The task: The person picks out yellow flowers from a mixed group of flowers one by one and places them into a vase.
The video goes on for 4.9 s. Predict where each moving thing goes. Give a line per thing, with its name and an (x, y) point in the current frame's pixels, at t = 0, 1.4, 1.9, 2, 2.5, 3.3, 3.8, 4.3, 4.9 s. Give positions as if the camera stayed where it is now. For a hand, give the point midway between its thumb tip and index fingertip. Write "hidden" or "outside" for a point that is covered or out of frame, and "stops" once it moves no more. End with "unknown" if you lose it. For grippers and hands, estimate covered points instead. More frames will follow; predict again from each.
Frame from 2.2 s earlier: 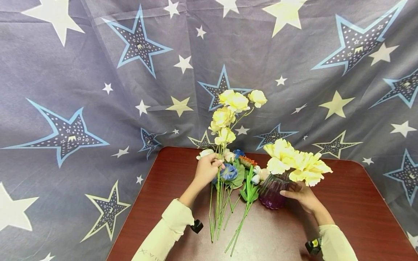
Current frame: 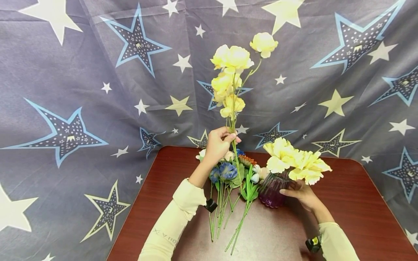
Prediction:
yellow rose spray with long stem: (233, 105) (229, 84) (231, 82) (233, 83) (247, 88) (264, 98) (268, 104) (274, 112) (277, 117)
left hand: (232, 134) (238, 116) (243, 113) (245, 114) (252, 119) (260, 129) (262, 134) (266, 139) (269, 146)

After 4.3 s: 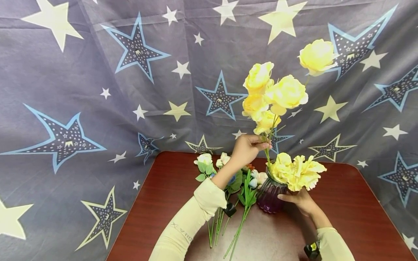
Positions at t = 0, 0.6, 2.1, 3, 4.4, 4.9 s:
yellow rose spray with long stem: (271, 117) (275, 122) (281, 132) (280, 136) (280, 141) (280, 141)
left hand: (264, 144) (267, 151) (270, 155) (269, 160) stops

